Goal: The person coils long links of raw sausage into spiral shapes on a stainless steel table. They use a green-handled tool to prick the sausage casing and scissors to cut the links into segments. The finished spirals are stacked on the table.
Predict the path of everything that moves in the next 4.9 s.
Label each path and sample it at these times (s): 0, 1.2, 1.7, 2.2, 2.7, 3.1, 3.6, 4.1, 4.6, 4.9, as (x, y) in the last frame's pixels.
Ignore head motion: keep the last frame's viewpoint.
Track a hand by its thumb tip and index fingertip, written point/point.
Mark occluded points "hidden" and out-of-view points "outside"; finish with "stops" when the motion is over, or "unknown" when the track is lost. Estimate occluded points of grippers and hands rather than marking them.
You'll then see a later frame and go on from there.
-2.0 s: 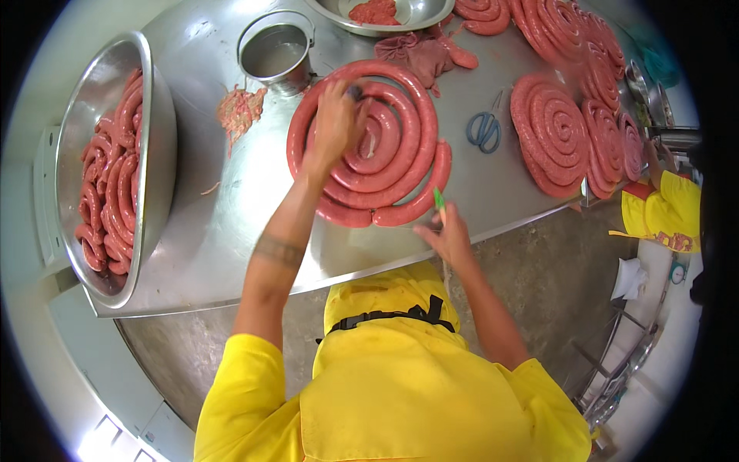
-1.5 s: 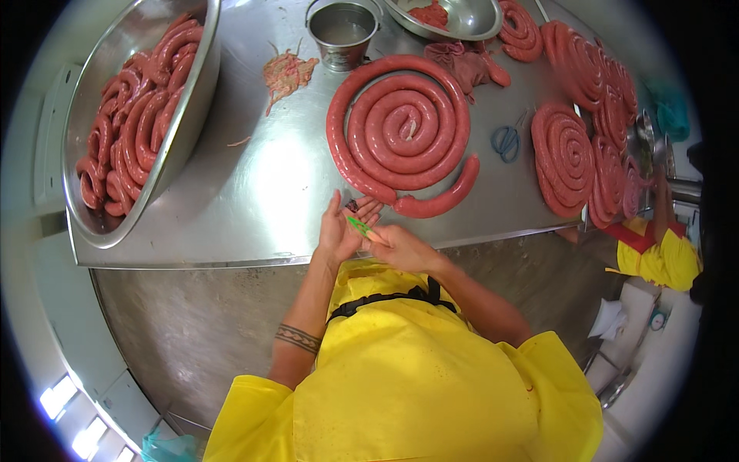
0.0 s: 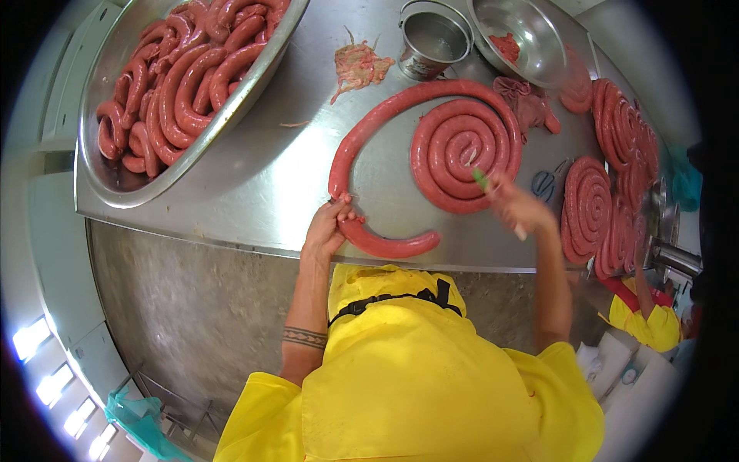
green-tipped twine tool: (497, 200) (524, 109) (358, 162) (535, 130) (321, 192) (501, 140) (508, 205) (498, 209) stops
left hand: (342, 193)/(350, 198) (350, 193)/(352, 207) (331, 196)/(325, 185) (341, 191)/(344, 202) (321, 194)/(317, 189) (351, 202)/(348, 210) (317, 193)/(333, 209) (333, 206)/(333, 223) (342, 134)/(345, 158) unknown
right hand: (491, 181)/(487, 179) (560, 86)/(552, 90) (365, 167)/(361, 145) (535, 118)/(527, 115) (332, 191)/(325, 181) (551, 107)/(548, 116) (507, 187)/(503, 194) (493, 197)/(489, 204) (498, 205)/(501, 199) (499, 217)/(504, 209)

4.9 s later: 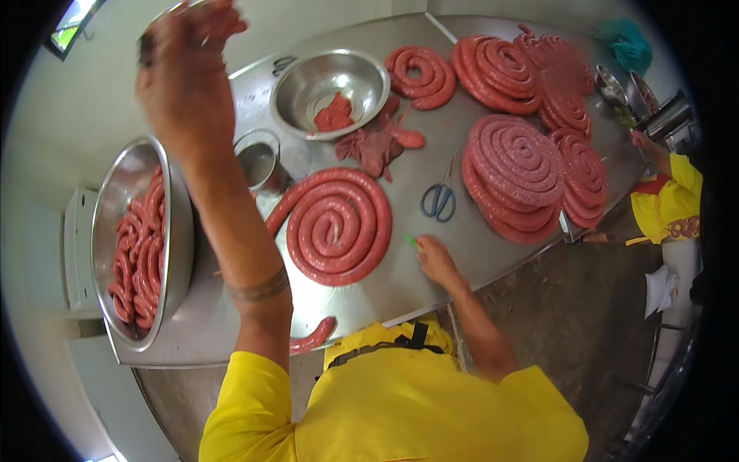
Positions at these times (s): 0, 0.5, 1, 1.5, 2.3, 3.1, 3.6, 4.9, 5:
long coiled raw sausage: (335, 228) (335, 228) (340, 226) (345, 225) (332, 228) (332, 228) (334, 231) (327, 251) (323, 251)
green-tipped twine tool: (417, 246) (416, 238) (418, 221) (421, 220) (422, 226) (407, 219) (398, 203) (376, 198) (374, 191)
left hand: (167, 58)/(203, 37) (281, 264)/(284, 258) (270, 337)/(269, 330) (285, 350)/(288, 344) (188, 154)/(184, 139) (261, 168)/(259, 167) (273, 298)/(256, 294) (295, 278)/(303, 279) (295, 283)/(306, 282)
right hand: (420, 255)/(420, 245) (424, 247)/(423, 240) (419, 228)/(418, 223) (423, 227)/(420, 221) (427, 233)/(423, 228) (410, 224)/(407, 219) (390, 208)/(392, 191) (373, 210)/(375, 189) (373, 199)/(372, 184)

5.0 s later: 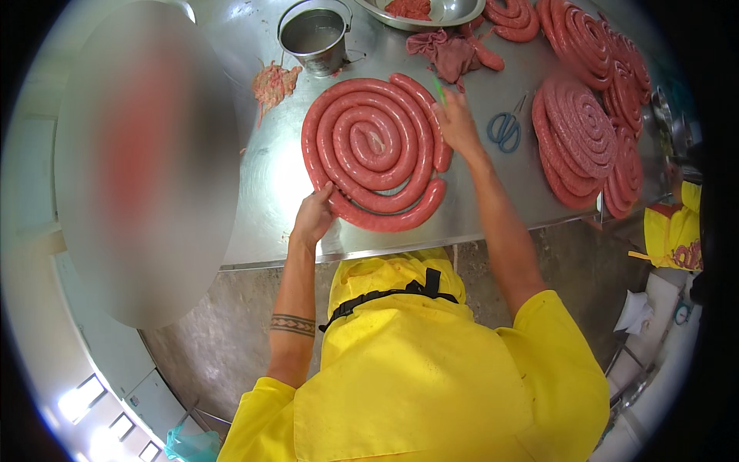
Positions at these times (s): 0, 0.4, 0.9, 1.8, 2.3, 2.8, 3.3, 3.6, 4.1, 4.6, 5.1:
long coiled raw sausage: (372, 148) (373, 151) (368, 150) (370, 152) (362, 163) (363, 156) (351, 163) (354, 156) (367, 159) stops
green-tipped twine tool: (442, 98) (580, 202) (349, 262) (322, 164) (322, 97) (402, 186) (287, 144) (348, 145) (511, 184) (289, 198) (278, 200)
left hand: (326, 181)/(338, 182) (333, 198)/(345, 195) (315, 196)/(340, 196) (303, 208)/(289, 196) (312, 204)/(321, 212) (289, 200)/(284, 192) (300, 194)/(308, 200) (309, 179)/(318, 182) (283, 197)/(290, 196) (285, 207)/(288, 206) (278, 206)/(282, 205)
right hand: (439, 106)/(441, 90) (590, 192)/(589, 178) (357, 272)/(346, 265) (306, 185)/(293, 170) (325, 53)/(313, 73) (384, 179)/(374, 169) (282, 146)/(284, 155) (365, 116)/(362, 124) (500, 167)/(497, 171) (303, 206)/(297, 199) (283, 212)/(283, 207)

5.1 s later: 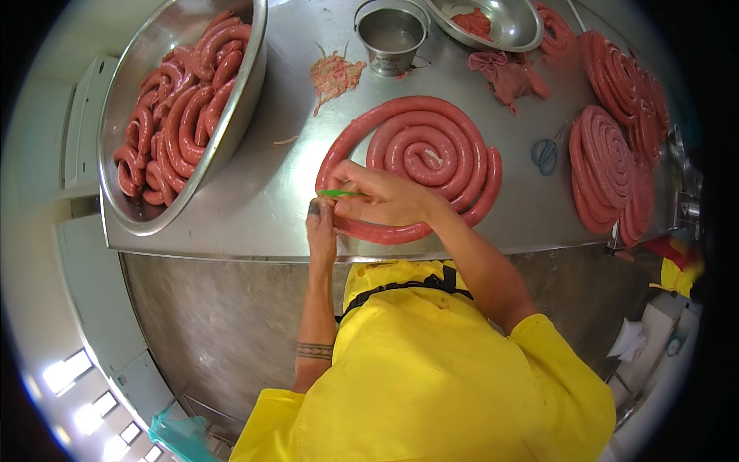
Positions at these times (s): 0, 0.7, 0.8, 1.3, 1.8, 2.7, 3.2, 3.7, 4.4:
long coiled raw sausage: (420, 162) (422, 165) (423, 165) (418, 167) (414, 176) (414, 169) (416, 168) (437, 181) (442, 193)
green-tipped twine tool: (344, 194) (354, 183) (314, 227) (490, 205) (399, 180) (480, 137) (590, 109) (614, 280) (553, 222)
left hand: (328, 200)/(331, 199) (338, 215)/(327, 202) (330, 216)/(325, 213) (320, 202)/(330, 196) (339, 210)/(349, 216) (387, 236)/(397, 231) (433, 232)/(420, 226) (491, 227)/(490, 236) (506, 219)/(499, 221)
right hand: (350, 207)/(346, 201) (358, 202)/(347, 193) (339, 235)/(326, 229) (486, 207)/(480, 197) (391, 171)/(392, 139) (467, 147)/(475, 135) (595, 96)/(585, 85) (615, 276)/(612, 268) (542, 223)/(539, 213)

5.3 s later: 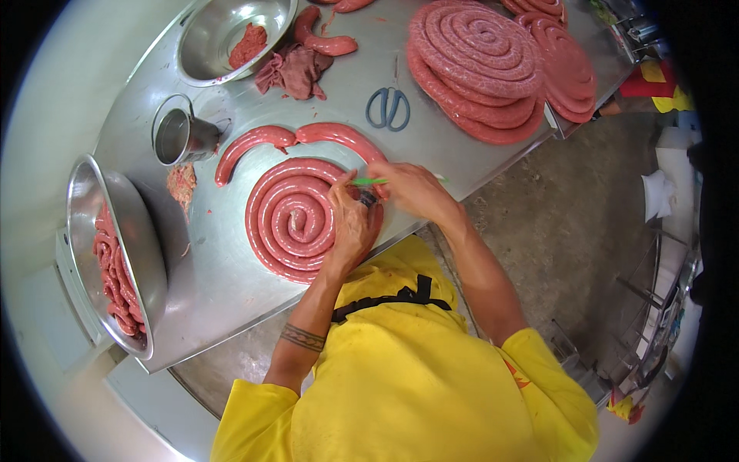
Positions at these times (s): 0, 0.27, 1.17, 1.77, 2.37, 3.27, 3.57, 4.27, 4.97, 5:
green-tipped twine tool: (381, 181) (432, 182) (604, 197) (417, 180) (494, 143) hidden hidden (403, 111) (328, 113) (328, 110)
blue-handled scissors: (389, 103) (389, 103) (389, 103) (389, 103) (389, 103) (417, 264) (389, 262) (388, 114) (390, 106) (390, 106)
pair of tied sausage links: hidden hidden hidden hidden hidden hidden (309, 147) (309, 147) (321, 134) (321, 133)
left hand: (373, 201)/(371, 195) (388, 201)/(388, 204) (376, 192)/(372, 201) (381, 210)/(386, 213) (380, 234)/(380, 229) (373, 261)/(361, 251) (368, 262)/(357, 251) (288, 146)/(272, 153) (306, 115)/(316, 119) (306, 116)/(316, 120)
right hand: (397, 197)/(393, 178) (433, 190)/(430, 171) (598, 178)/(584, 161) (415, 176)/(413, 167) (487, 135)/(482, 128) (434, 270)/(426, 283) (401, 274)/(404, 278) (397, 122)/(408, 103) (313, 122)/(311, 116) (312, 119)/(310, 113)

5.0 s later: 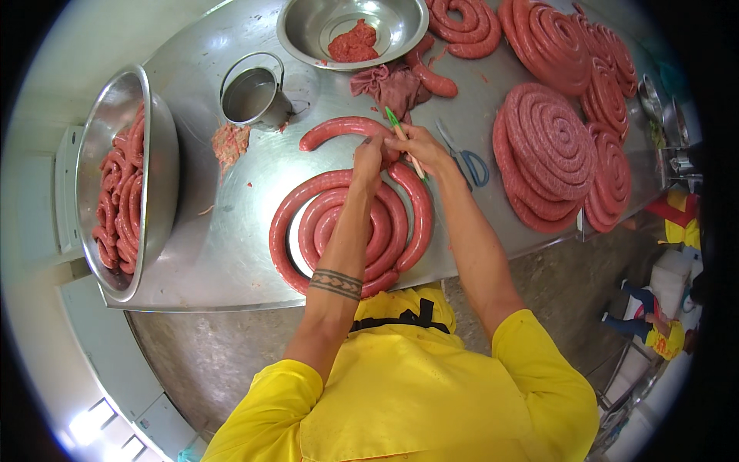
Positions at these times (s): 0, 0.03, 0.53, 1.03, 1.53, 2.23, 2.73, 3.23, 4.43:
green-tipped twine tool: (404, 141) (405, 139) (413, 138) (467, 204) (460, 202) (462, 198) (470, 183) (481, 194) (426, 206)
pair of tied sausage links: (389, 157) (389, 156) (397, 160) (395, 166) (421, 151) (272, 245) (80, 241) (115, 247) hidden
left hand: (382, 134)/(388, 140) (382, 135)/(388, 141) (393, 114)/(399, 118) (373, 41)/(360, 36) (429, 149)/(421, 140) (222, 215)/(200, 191) (38, 214)/(45, 221) (118, 258)/(114, 251) (266, 92)/(261, 86)
right hand: (388, 144)/(385, 136) (389, 141)/(386, 133) (401, 135)/(396, 133) (457, 197)/(453, 196) (452, 199)/(449, 196) (454, 196)/(453, 190) (465, 190)/(466, 185) (474, 195)/(476, 191) (420, 205)/(422, 209)

